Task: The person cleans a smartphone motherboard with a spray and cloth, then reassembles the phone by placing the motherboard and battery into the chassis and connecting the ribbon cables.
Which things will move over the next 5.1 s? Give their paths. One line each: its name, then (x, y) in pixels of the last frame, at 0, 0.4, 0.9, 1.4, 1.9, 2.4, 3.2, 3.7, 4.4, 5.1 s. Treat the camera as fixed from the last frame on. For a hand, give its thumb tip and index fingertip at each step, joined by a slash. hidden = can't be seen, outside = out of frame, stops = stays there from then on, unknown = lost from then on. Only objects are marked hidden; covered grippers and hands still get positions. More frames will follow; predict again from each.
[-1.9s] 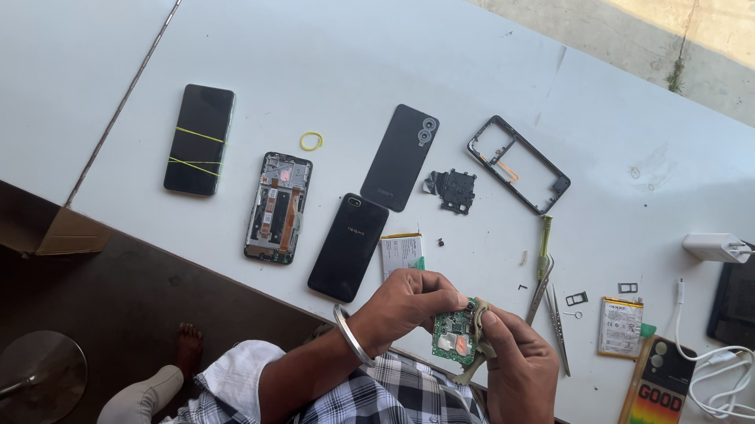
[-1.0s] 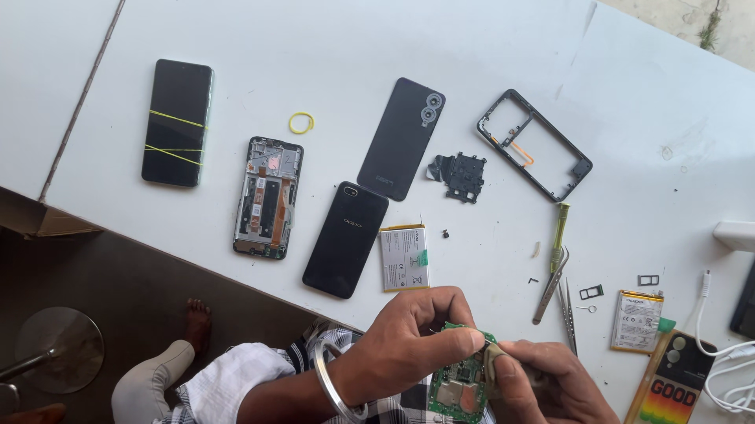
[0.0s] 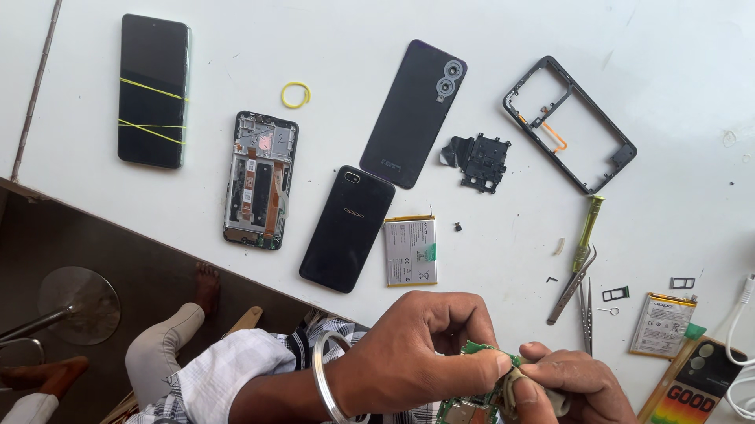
green smartphone motherboard: (474, 392) (489, 371) (488, 371) (474, 397) (475, 387) (489, 366) (478, 350) (466, 366) (468, 330) (444, 290)
olive cleaning cloth: (512, 396) (506, 401) (500, 409) (506, 413) (515, 399) (521, 397) (508, 382) (508, 384) (515, 370) outside
left hand: (498, 367)/(489, 370) (503, 383)/(488, 371) (496, 382)/(483, 375) (483, 364)/(482, 372) (486, 358)/(480, 361) (493, 381)/(487, 369) (485, 363)/(477, 349) (476, 341)/(475, 340) (468, 306)/(469, 307) (444, 267)/(444, 265)
right hand: (529, 374)/(541, 366) (522, 376)/(518, 358) (512, 375)/(509, 368) (516, 388)/(514, 383) (520, 372)/(534, 367) (521, 370)/(536, 359) (508, 353)/(508, 350) (507, 353)/(507, 353) (526, 333)/(525, 319) outside

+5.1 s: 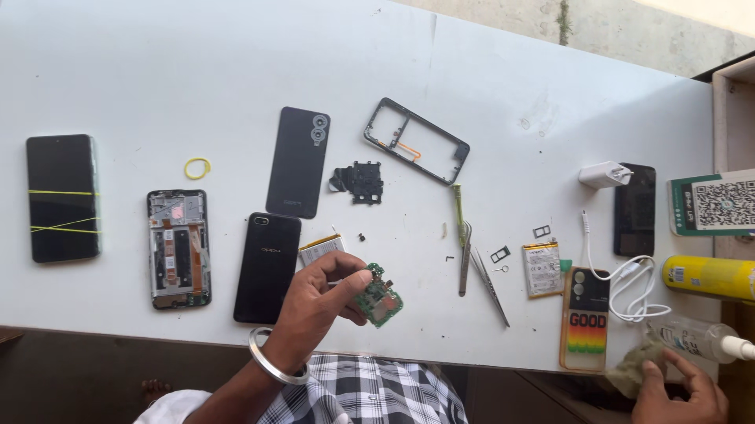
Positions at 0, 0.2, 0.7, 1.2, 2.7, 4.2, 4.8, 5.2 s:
green smartphone motherboard: (375, 297) (395, 294) (400, 307) (402, 307) (403, 251) (443, 246) (433, 248) (431, 249)
left hand: (364, 274)/(368, 275) (370, 277)/(372, 276) (374, 290)/(376, 295) (373, 290)/(375, 296) (364, 266)/(360, 235) (353, 292)/(334, 225) (342, 290)/(295, 206) (300, 253)/(255, 201)
right hand: (658, 364)/(677, 364) (567, 309)/(581, 307) (386, 335)/(410, 280) (394, 335)/(409, 283) (396, 277)/(418, 236) (448, 253)/(463, 251) (440, 255)/(454, 246) (440, 254)/(451, 249)

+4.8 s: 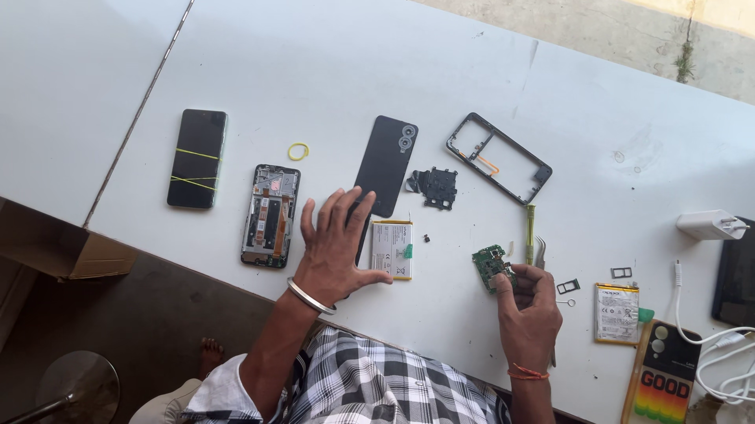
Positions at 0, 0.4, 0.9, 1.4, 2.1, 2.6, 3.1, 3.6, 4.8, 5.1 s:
green smartphone motherboard: (493, 267) (490, 268) (495, 269) (499, 268) (495, 273) (495, 271) (491, 271) (499, 274) (490, 238) (459, 237)
phone chassis with orange ribbon cables: (270, 217) (270, 217) (270, 217) (270, 217) (273, 213) (299, 215) (411, 264) (427, 268) (456, 274) (454, 275)
left hand: (396, 286)/(370, 199) (364, 244)/(336, 189) (368, 243)/(326, 186) (314, 190)/(264, 153) (305, 203)/(252, 164) (307, 201)/(311, 176) (387, 226)/(453, 221) (405, 230)/(459, 228) (444, 282)/(449, 274) (445, 286)/(449, 275)
right hand: (499, 275)/(515, 270) (499, 274)/(512, 272) (504, 275)/(517, 272) (506, 273)/(520, 271) (504, 278)/(517, 272) (504, 276)/(516, 271) (500, 278)/(513, 274) (507, 284)/(519, 279) (505, 247)/(512, 231) (477, 242)/(474, 221)

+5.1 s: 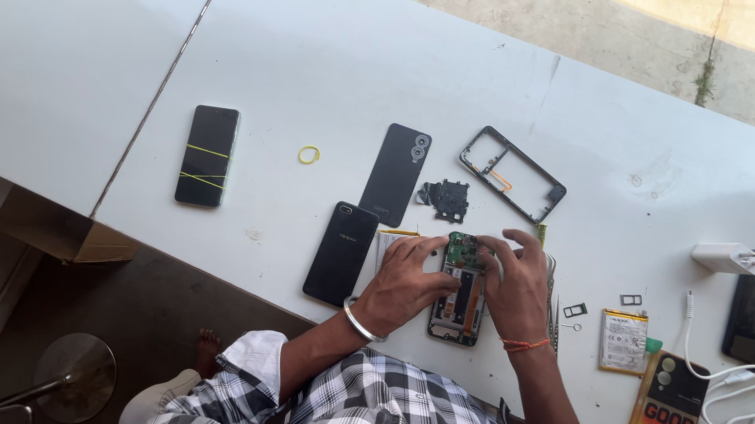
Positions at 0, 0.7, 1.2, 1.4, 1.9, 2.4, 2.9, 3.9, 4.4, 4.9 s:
green smartphone motherboard: (466, 250) (472, 253) (471, 256) (470, 263) (463, 307) (478, 258) (476, 264) stops
phone chassis with orange ribbon cables: (459, 290) (462, 292) (460, 294) (458, 301) (446, 332) (470, 298) (465, 301) stops
tiny black camera module: (435, 251) (435, 251) (435, 251) (435, 251) (435, 251) (435, 257) (462, 296) hidden hidden hidden
left hand: (448, 299)/(453, 288) (449, 292)/(457, 251) (450, 291)/(453, 235) (450, 300)/(455, 241) (456, 305)/(451, 297) (435, 258)/(438, 248) (457, 298)/(458, 288) (457, 295)/(464, 252) (461, 279)/(462, 252) (461, 278)/(461, 252)
right hand: (484, 256)/(482, 235) (472, 268)/(492, 244) (470, 268)/(489, 249) (473, 276)/(487, 251) (484, 300)/(473, 293) (491, 251)/(493, 239) (466, 310)/(471, 294) (483, 264)/(486, 260) (475, 264)/(476, 255) (473, 266)/(476, 256)

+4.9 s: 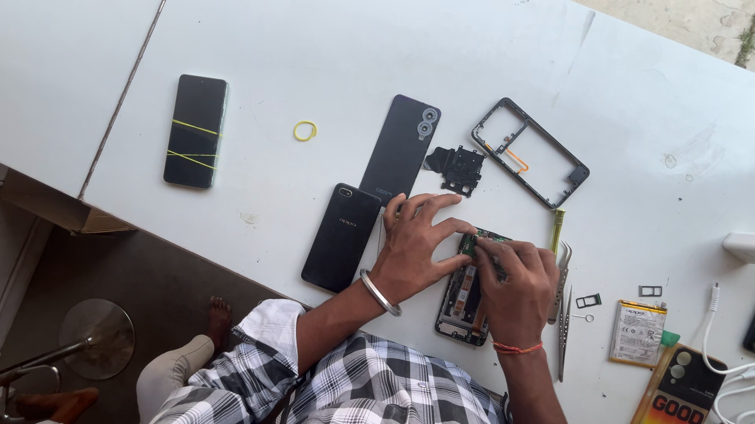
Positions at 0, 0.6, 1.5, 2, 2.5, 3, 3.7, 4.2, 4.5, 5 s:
phone chassis with orange ribbon cables: (471, 289) (474, 288) (475, 289) (473, 289) (473, 287) (471, 285) (467, 279) stops
left hand: (468, 263)/(468, 236) (461, 286)/(460, 279) (466, 242)/(470, 230) (474, 245)/(467, 231) (475, 248)/(467, 229) (469, 239)/(472, 224) (452, 249)/(469, 228) (487, 252)/(472, 212) stops
right hand: (481, 251)/(484, 241) (472, 287)/(477, 278) (470, 258)/(480, 252) (468, 257)/(478, 257) (468, 270)/(486, 257) (456, 306)/(503, 270) (430, 331)/(505, 273) (429, 324)/(505, 262) (438, 323)/(503, 248) (496, 280)/(521, 253)

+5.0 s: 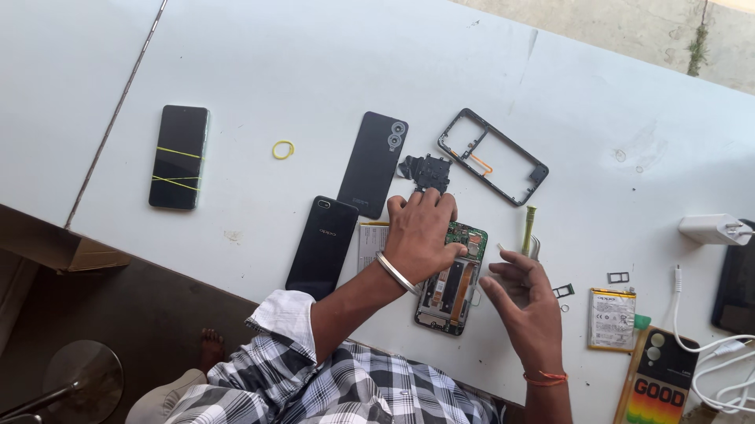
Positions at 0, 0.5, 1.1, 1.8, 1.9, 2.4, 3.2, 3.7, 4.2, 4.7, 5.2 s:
right hand: (477, 280)/(499, 253) (476, 263)/(481, 256) (491, 294)/(476, 260) (497, 300)/(477, 257) (489, 300)/(477, 256) (492, 300)/(477, 257) (491, 299)/(478, 258) (501, 306)/(477, 262) (495, 295)/(476, 255) stops

